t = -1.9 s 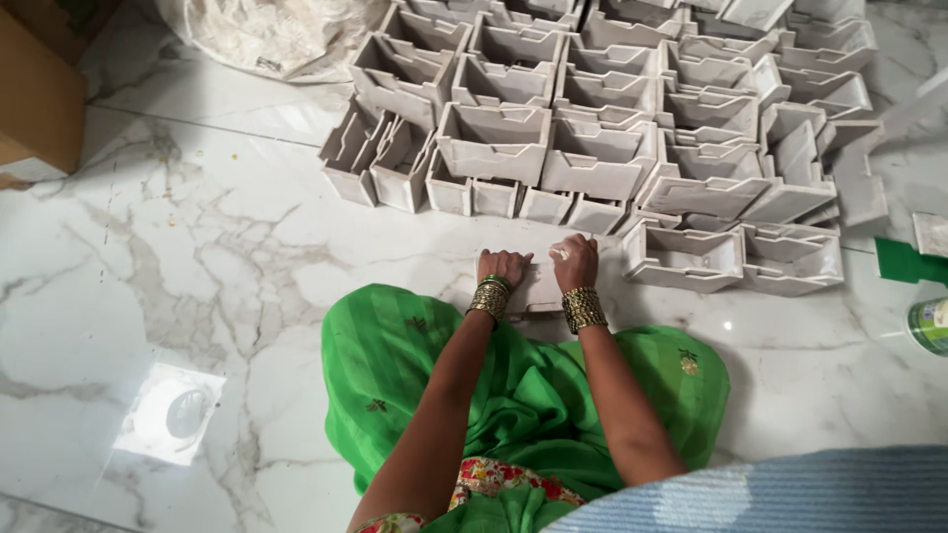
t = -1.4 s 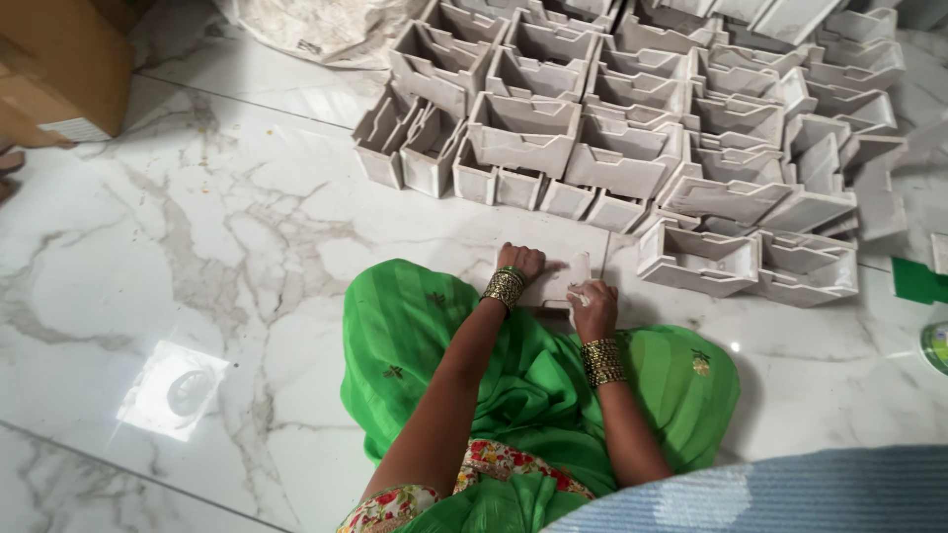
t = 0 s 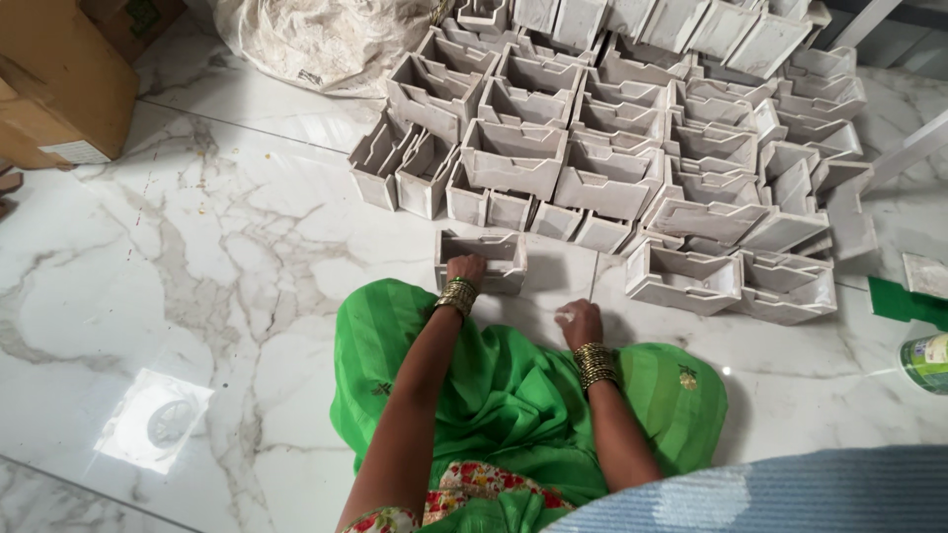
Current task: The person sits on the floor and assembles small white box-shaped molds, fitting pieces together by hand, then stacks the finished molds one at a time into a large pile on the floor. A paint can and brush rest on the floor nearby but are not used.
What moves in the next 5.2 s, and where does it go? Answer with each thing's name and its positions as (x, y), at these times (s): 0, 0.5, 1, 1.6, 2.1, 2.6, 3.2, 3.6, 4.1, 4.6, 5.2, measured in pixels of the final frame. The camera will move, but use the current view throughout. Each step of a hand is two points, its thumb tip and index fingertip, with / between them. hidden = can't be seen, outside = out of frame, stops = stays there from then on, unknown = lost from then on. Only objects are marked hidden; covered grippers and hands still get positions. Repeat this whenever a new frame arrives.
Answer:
white notched box mold: (481, 262) (418, 186) (407, 144) (422, 132) stops
small crumpled whitish rag: (564, 315) (553, 315) (546, 303) (545, 298) (542, 298) (544, 302) (542, 299) stops
left hand: (482, 260)/(484, 263) (411, 192)/(420, 199) (403, 149)/(414, 139) (420, 144)/(425, 128) (430, 155)/(438, 140) (442, 168)/(437, 119) (511, 174)/(464, 170) (521, 182)/(465, 149) (502, 203)/(484, 192) (396, 125)/(371, 136) (437, 153)/(388, 143)
right hand: (545, 311)/(550, 304) (537, 311)/(546, 303) (537, 292)/(543, 287) (538, 291)/(543, 285) (536, 291)/(542, 285) (537, 292)/(542, 285) (535, 290)/(542, 281) stops

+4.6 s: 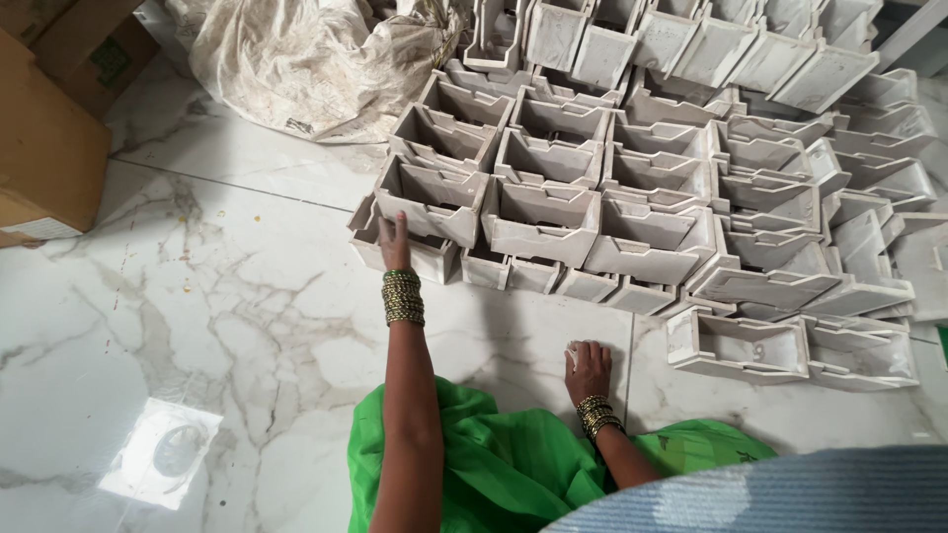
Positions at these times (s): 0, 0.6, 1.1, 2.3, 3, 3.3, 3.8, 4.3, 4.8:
white notched box mold: (736, 346) (736, 346) (736, 346) (738, 344) (603, 354) (554, 359) (543, 349) (530, 338) (529, 330)
small crumpled whitish rag: (572, 354) (571, 355) (572, 355) (712, 360) (564, 395) (592, 369) (619, 384) (582, 401) (591, 398)
left hand: (402, 184)/(373, 192) (448, 209)/(393, 196) (425, 192)/(381, 182) (518, 335)/(492, 278) (531, 323)/(503, 275) (555, 332)/(532, 282) (560, 388)/(566, 301) (542, 379)/(554, 293) (544, 371)/(540, 297)
right hand: (562, 344)/(569, 336) (561, 343)/(568, 335) (562, 342)/(569, 335) (704, 354)/(709, 334) (546, 390)/(566, 333) (581, 366)/(584, 341) (603, 349)/(609, 334) (554, 400)/(573, 327) (562, 394)/(574, 326)

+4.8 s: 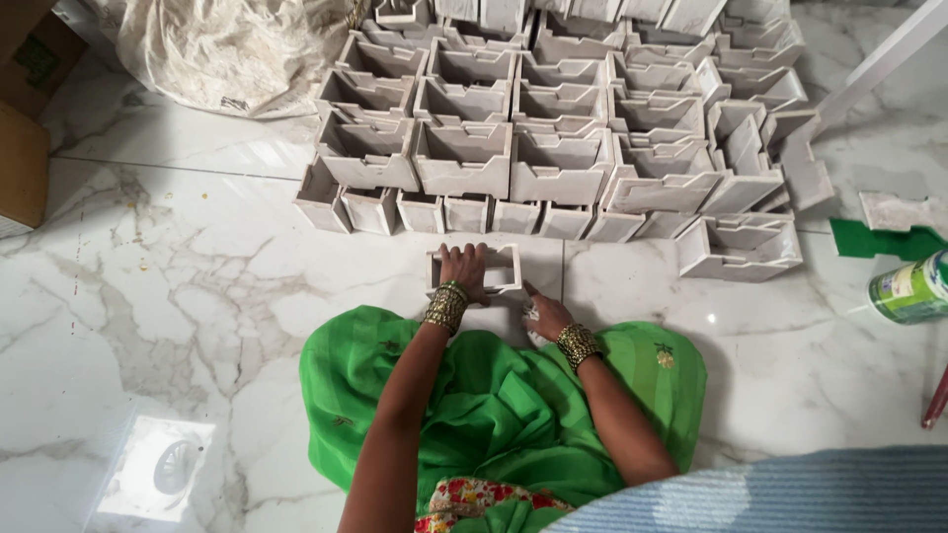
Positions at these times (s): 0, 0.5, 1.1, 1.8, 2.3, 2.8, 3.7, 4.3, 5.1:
white notched box mold: (476, 271) (501, 256) (497, 255) (500, 258) stops
small crumpled whitish rag: (533, 321) (543, 300) (551, 277) (518, 288) (527, 285) (537, 263) (528, 276) (519, 297) (526, 242)
left hand: (493, 306)/(482, 239) (524, 293)/(479, 224) (528, 274)/(477, 238) (523, 277)/(467, 247) (528, 283)/(471, 249) (526, 284)/(473, 252) (524, 278)/(469, 251) (513, 276)/(464, 247) (526, 281)/(475, 252)
right hand: (508, 321)/(512, 259) (520, 303)/(534, 256) (541, 249)/(545, 237) (508, 272)/(511, 274) (523, 275)/(521, 278) (529, 240)/(536, 237) (521, 258)/(524, 257) (513, 279)/(517, 280) (520, 234)/(520, 240)

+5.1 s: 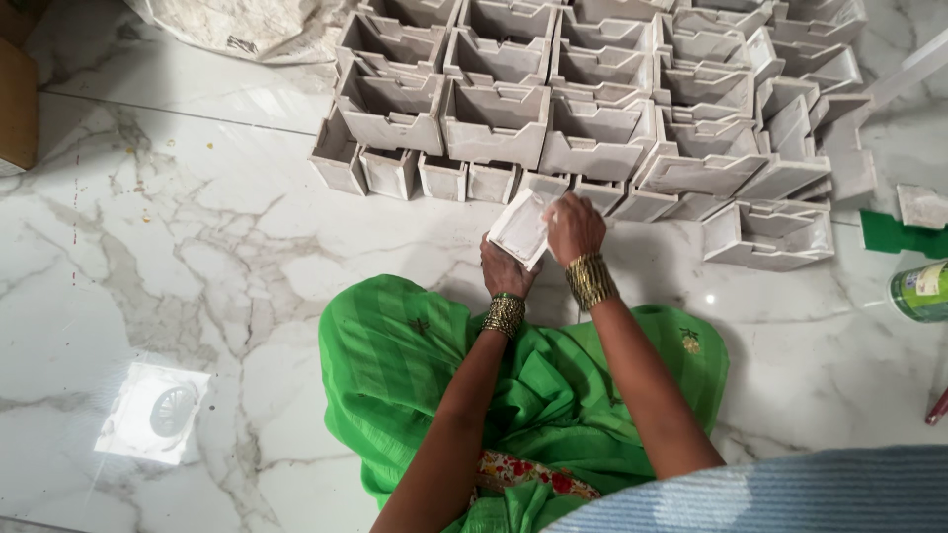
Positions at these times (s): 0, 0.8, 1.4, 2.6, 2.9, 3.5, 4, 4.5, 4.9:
white notched box mold: (524, 232) (526, 231) (520, 234) (521, 231) (522, 226) (540, 244) (543, 247) (546, 249) (549, 257)
small crumpled whitish rag: (551, 216) (530, 215) (512, 218) (516, 219) (529, 194) (564, 237) (565, 267) (571, 214) (584, 275)
left hand: (544, 256)/(493, 223) (543, 252)/(497, 219) (545, 244)/(491, 218) (544, 252)/(491, 217) (549, 253)/(492, 218) (499, 196)/(495, 181) (556, 184)/(533, 206) (557, 187)/(535, 205) (560, 188)/(540, 210)
right hand: (545, 208)/(545, 214) (518, 207)/(521, 209) (502, 213)/(505, 215) (501, 210)/(507, 211) (519, 182)/(524, 183) (556, 222)/(557, 226) (552, 250)/(559, 253) (554, 191)/(560, 195) (569, 248)/(576, 247)

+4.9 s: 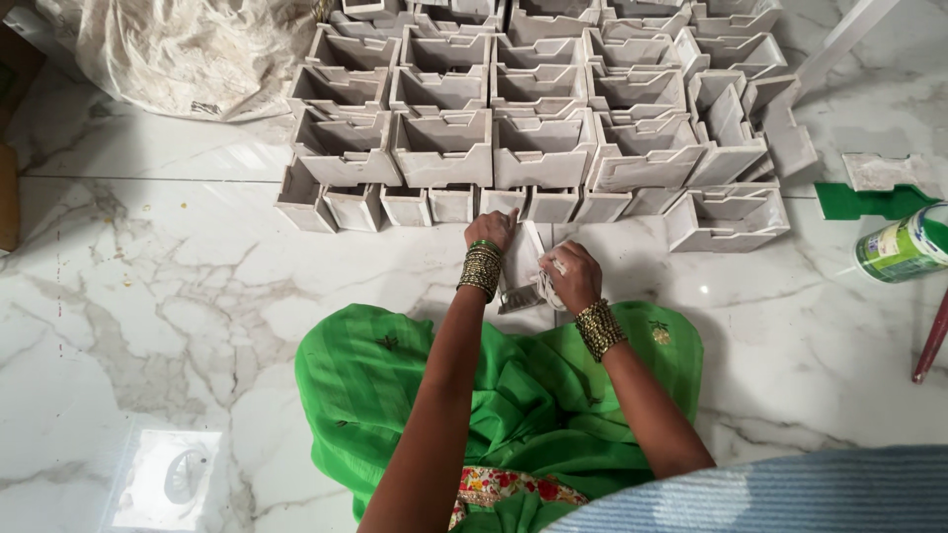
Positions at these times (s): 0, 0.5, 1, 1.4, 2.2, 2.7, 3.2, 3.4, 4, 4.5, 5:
white notched box mold: (523, 268) (522, 263) (519, 266) (521, 266) (514, 256) (501, 251) (478, 274) (480, 271) (472, 273) (478, 272) (481, 274)
small crumpled whitish rag: (552, 281) (539, 240) (533, 228) (532, 236) (557, 304) (550, 305) (551, 300) (546, 300) (520, 292) (530, 288) (535, 285)
left hand: (523, 201)/(509, 224) (528, 202)/(509, 221) (530, 202)/(511, 222) (524, 201)/(511, 221) (512, 271)/(477, 226) (523, 271)/(499, 278) (451, 254)/(448, 243) (435, 253)/(456, 243) (451, 255)/(441, 249) (489, 256)/(480, 248) (503, 256)/(506, 257)
right hand: (535, 257)/(541, 256) (529, 206)/(539, 205) (529, 210)/(535, 206) (535, 216)/(544, 209) (567, 252)/(575, 248) (555, 252)/(561, 252) (560, 245)/(560, 246) (548, 249)/(548, 245) (500, 285)/(520, 255) (514, 275)/(528, 251) (521, 267)/(525, 247)

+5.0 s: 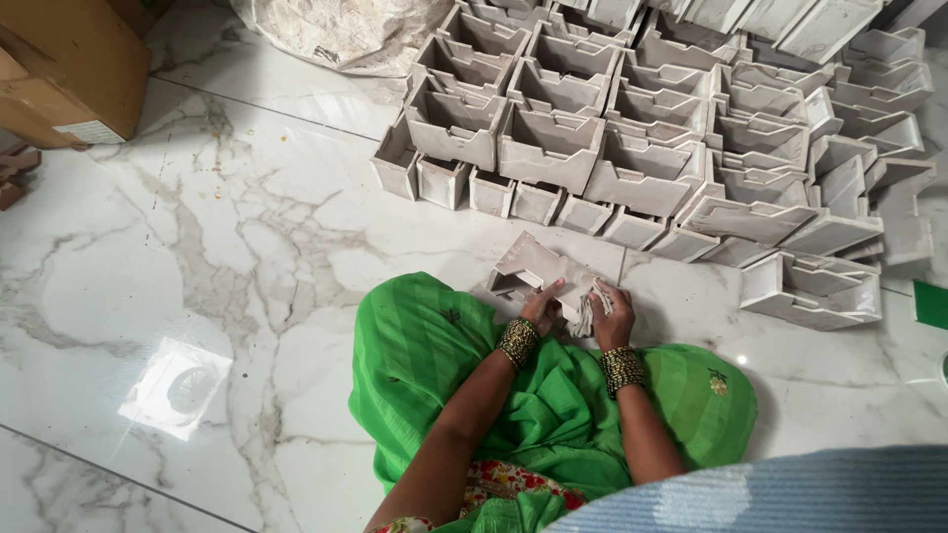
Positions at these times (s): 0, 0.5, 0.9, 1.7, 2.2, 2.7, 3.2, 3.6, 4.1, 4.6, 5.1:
white notched box mold: (542, 280) (531, 277) (499, 263) (526, 270) (484, 248) (433, 222) (418, 210) (420, 207) (417, 204) stops
small crumpled whitish rag: (594, 305) (579, 303) (564, 314) (597, 314) (596, 314) (597, 314) (583, 319) (578, 321) (584, 318) (580, 313) (740, 291)
left hand: (569, 268)/(571, 269) (561, 264)/(563, 274) (534, 245)/(527, 272) (526, 268)/(532, 269) (486, 247)/(481, 251) (430, 209)/(427, 216) (413, 196)/(413, 210) (413, 189)/(413, 200) (435, 202)/(427, 203) (434, 208)/(427, 206) (424, 219)/(422, 189)
right hand: (585, 283)/(595, 265) (564, 300)/(573, 271) (554, 310)/(552, 288) (587, 291)/(590, 277) (585, 293)/(588, 280) (582, 302)/(585, 288) (569, 309)/(570, 294) (563, 311)/(563, 296) (568, 305)/(570, 290) (562, 304)/(565, 290) (722, 281)/(785, 262)

